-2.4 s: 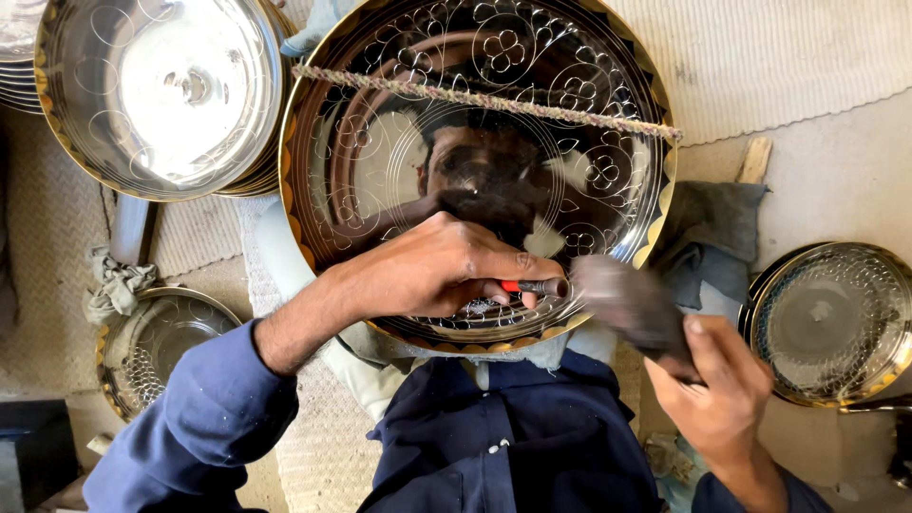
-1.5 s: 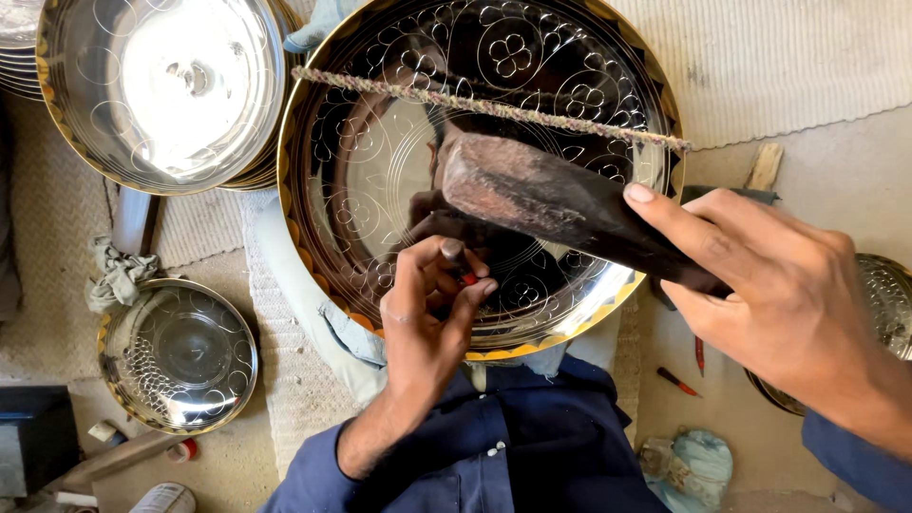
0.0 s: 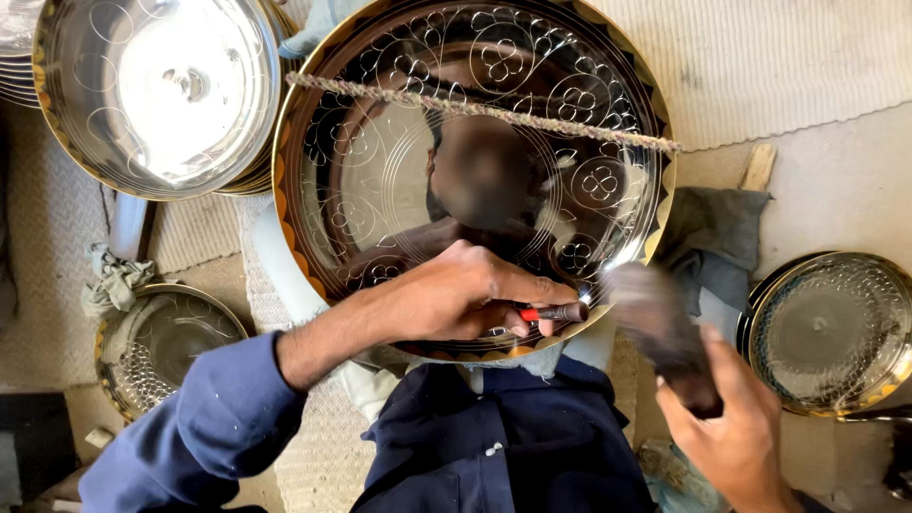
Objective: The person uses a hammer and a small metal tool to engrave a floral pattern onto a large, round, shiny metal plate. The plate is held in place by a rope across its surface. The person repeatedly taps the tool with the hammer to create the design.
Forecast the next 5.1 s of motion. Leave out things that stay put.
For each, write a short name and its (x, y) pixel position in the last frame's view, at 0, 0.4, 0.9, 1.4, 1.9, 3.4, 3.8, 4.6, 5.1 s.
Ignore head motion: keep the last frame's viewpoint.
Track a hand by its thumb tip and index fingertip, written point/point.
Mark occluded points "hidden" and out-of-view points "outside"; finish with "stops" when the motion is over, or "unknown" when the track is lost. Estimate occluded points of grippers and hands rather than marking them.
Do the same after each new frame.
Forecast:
dark wooden mallet block: (665, 339) (669, 352) (701, 367) (627, 290) (620, 166) (712, 351) (651, 360) (614, 261) (631, 219)
small metal chisel with red band: (544, 313) (551, 325) (547, 320) (519, 282) (451, 267) (552, 314) (550, 321) (498, 264) (472, 255)
left hand: (523, 320)/(584, 299) (515, 319)/(587, 318) (508, 317)/(586, 310) (503, 293)/(540, 252) (474, 276)/(440, 250) (506, 308)/(590, 308) (523, 331)/(593, 324) (494, 280)/(508, 231) (485, 266)/(471, 231)
right hand: (667, 379)/(705, 325) (658, 391)/(724, 355) (654, 383)/(694, 357) (674, 350)/(670, 282) (668, 261)/(683, 161) (663, 377)/(746, 353) (658, 377)/(693, 361) (696, 314)/(667, 234) (711, 283)/(685, 211)

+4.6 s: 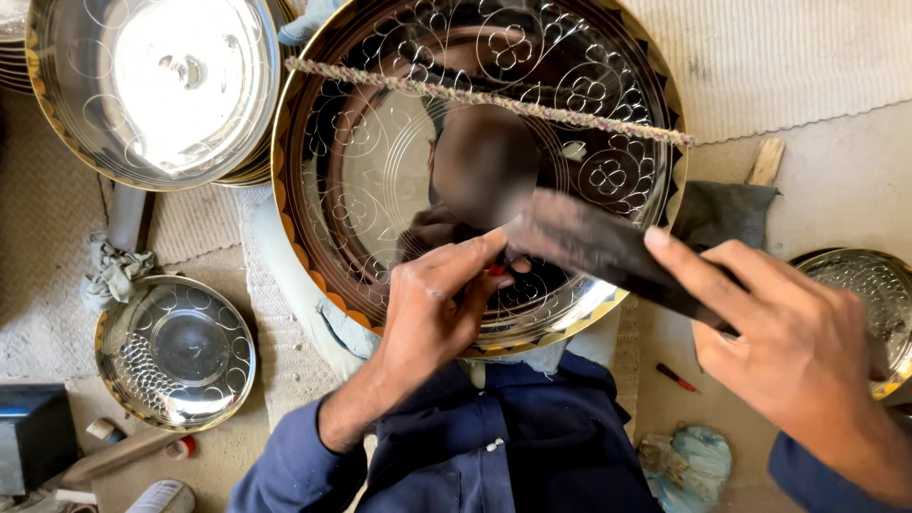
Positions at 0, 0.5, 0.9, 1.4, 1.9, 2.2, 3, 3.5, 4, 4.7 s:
dark wooden mallet block: (620, 256) (639, 214) (640, 238) (690, 303) (649, 324) (673, 308) (636, 256) (631, 367) (643, 357) (643, 357)
small metal chisel with red band: (500, 259) (474, 250) (512, 260) (549, 290) (546, 289) (532, 269) (435, 243) (269, 323) (277, 335) (381, 304)
left hand: (496, 275)/(511, 225) (487, 260)/(473, 225) (498, 267)/(526, 234) (511, 279)/(583, 279) (515, 293)/(587, 278) (503, 285)/(554, 247) (459, 262)/(437, 220) (303, 316)/(252, 302) (315, 327)/(262, 314) (402, 314)/(392, 287)
right hand: (703, 311)/(676, 230) (720, 280)/(697, 206) (700, 303)/(694, 210) (681, 351)/(744, 299) (672, 360)/(717, 325) (677, 346)/(729, 303) (698, 290)/(706, 234) (647, 377)/(632, 338) (482, 418)/(461, 332) (563, 394)/(569, 393)

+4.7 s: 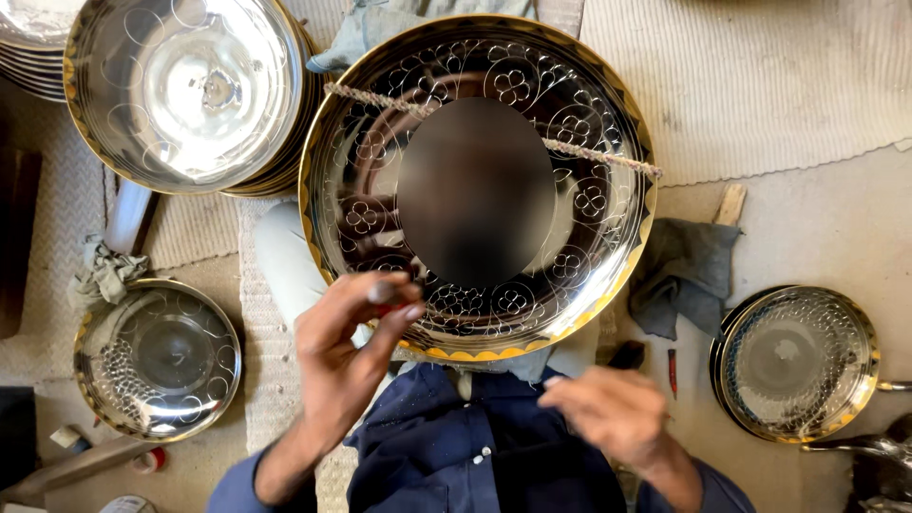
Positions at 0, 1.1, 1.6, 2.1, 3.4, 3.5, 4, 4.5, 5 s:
dark wooden mallet block: (624, 362) (739, 339) (819, 412) (681, 286) (703, 336) (681, 317) (660, 240) (597, 202) (643, 221)
small metal chisel with red band: (390, 296) (564, 261) (567, 265) (566, 265) (568, 297) (570, 291) (530, 251) (495, 245) (524, 245)
left hand: (409, 308)/(403, 280) (550, 279)/(591, 240) (549, 278)/(596, 239) (554, 279)/(598, 244) (532, 291)/(615, 290) (523, 285)/(607, 280) (514, 266)/(541, 220) (499, 259)/(496, 214) (520, 265)/(531, 220)
right hand: (549, 400)/(555, 397) (662, 401)/(721, 334) (763, 387)/(877, 375) (698, 349)/(721, 316) (650, 357)/(730, 326) (661, 354)/(702, 323) (692, 303)/(713, 228) (701, 274)/(643, 184) (733, 272)/(706, 200)

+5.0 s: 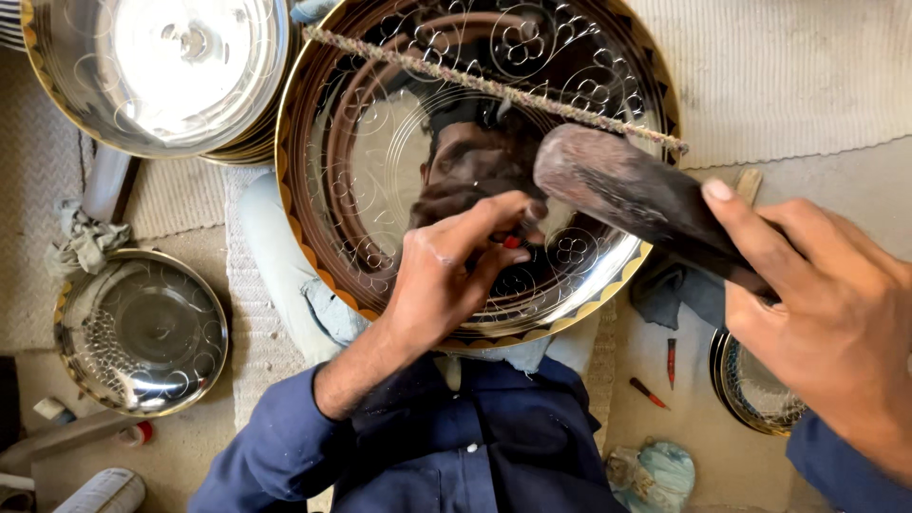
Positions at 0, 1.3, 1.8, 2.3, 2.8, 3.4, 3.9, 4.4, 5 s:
dark wooden mallet block: (651, 207) (664, 314) (638, 247) (626, 175) (566, 213) (849, 233) (698, 274) (650, 299) (656, 205)
small metal chisel with red band: (519, 231) (560, 292) (516, 246) (499, 241) (472, 253) (510, 243) (549, 277) (547, 285) (497, 245)
left hand: (513, 253)/(528, 203) (531, 296)/(604, 281) (500, 259)/(537, 214) (490, 255)/(501, 200) (486, 259)/(467, 218) (508, 259)/(520, 213) (521, 288)/(578, 255) (519, 297)/(588, 263) (503, 266)/(499, 215)
right hand: (748, 266)/(726, 185) (648, 343)/(697, 311) (702, 285)/(723, 213) (674, 253)/(670, 136) (710, 259)/(616, 166) (743, 270)/(770, 258) (673, 324)/(742, 262) (658, 345)/(708, 301) (714, 265)/(739, 187)

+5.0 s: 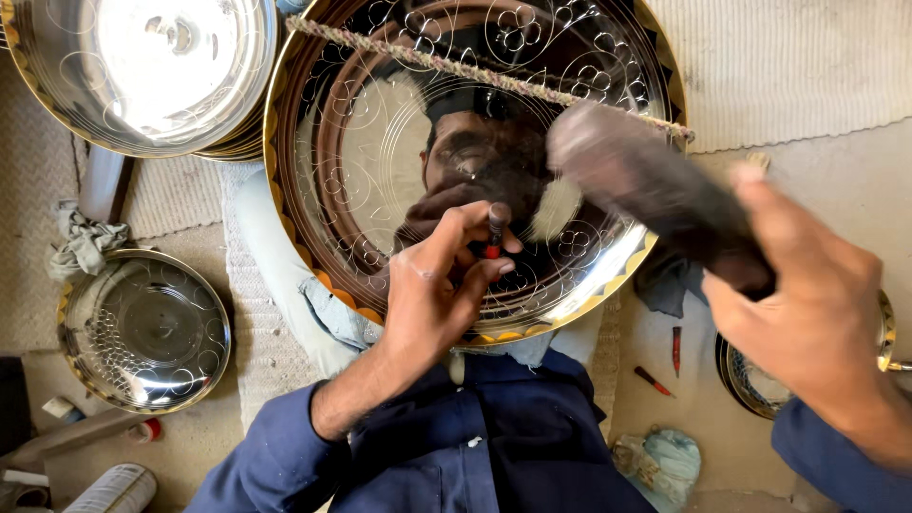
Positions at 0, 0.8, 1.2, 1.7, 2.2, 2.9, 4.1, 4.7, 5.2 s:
dark wooden mallet block: (660, 197) (714, 267) (722, 366) (669, 308) (664, 227) (800, 116) (723, 323) (703, 287) (609, 237)
small metal chisel with red band: (493, 241) (548, 274) (555, 319) (525, 242) (519, 256) (460, 259) (540, 280) (533, 278) (484, 259)
left hand: (500, 263)/(495, 210) (521, 290)/(576, 252) (517, 320)/(599, 312) (513, 272)/(549, 226) (494, 272)/(537, 225) (477, 267)/(455, 236) (521, 301)/(578, 253) (509, 294)/(563, 246) (489, 279)/(489, 220)
right hand: (721, 259)/(749, 178) (671, 335)/(736, 250) (657, 359)/(723, 354) (672, 338)/(719, 301) (684, 290)/(713, 200) (728, 226)/(737, 190) (652, 376)/(750, 332) (670, 359)/(725, 287) (697, 297)/(643, 206)

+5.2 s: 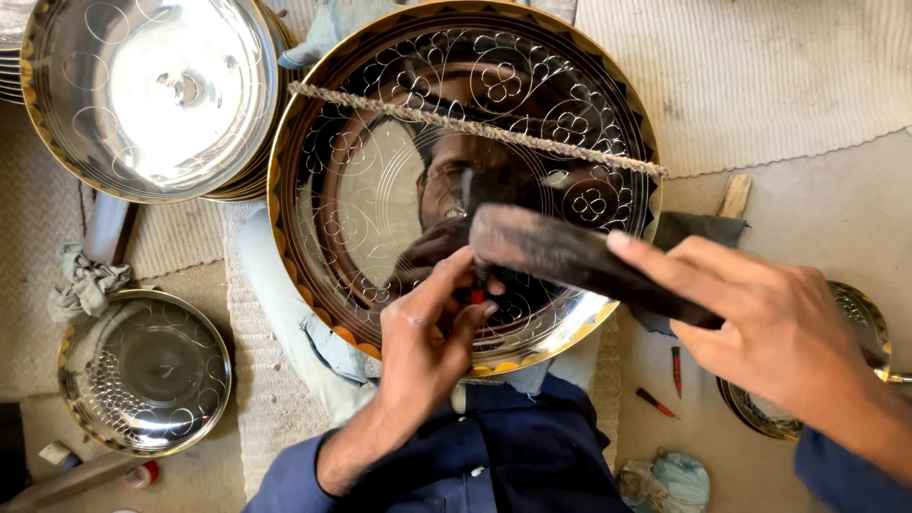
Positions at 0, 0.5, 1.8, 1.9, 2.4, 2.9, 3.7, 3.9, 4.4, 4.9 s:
dark wooden mallet block: (596, 262) (584, 235) (632, 360) (678, 381) (629, 348) (612, 253) (717, 225) (691, 264) (674, 347) (700, 427)
small metal chisel with red band: (477, 288) (472, 279) (544, 341) (545, 350) (537, 328) (489, 285) (504, 285) (519, 295) (545, 336) (537, 370)
left hand: (483, 307)/(481, 251) (492, 297)/(469, 251) (522, 348)/(585, 323) (518, 357)/(584, 344) (506, 337)/(574, 312) (490, 309)/(494, 250) (506, 311)/(509, 256) (512, 320)/(533, 262) (511, 345)/(579, 319) (506, 377)/(580, 383)
right hand: (684, 316)/(625, 233) (682, 296)/(619, 200) (648, 400)/(690, 358) (643, 401)/(693, 378) (644, 385)/(685, 341) (672, 320)/(637, 229) (717, 301)/(755, 236) (686, 332)/(719, 287) (656, 394)/(688, 338) (646, 405)/(670, 407)

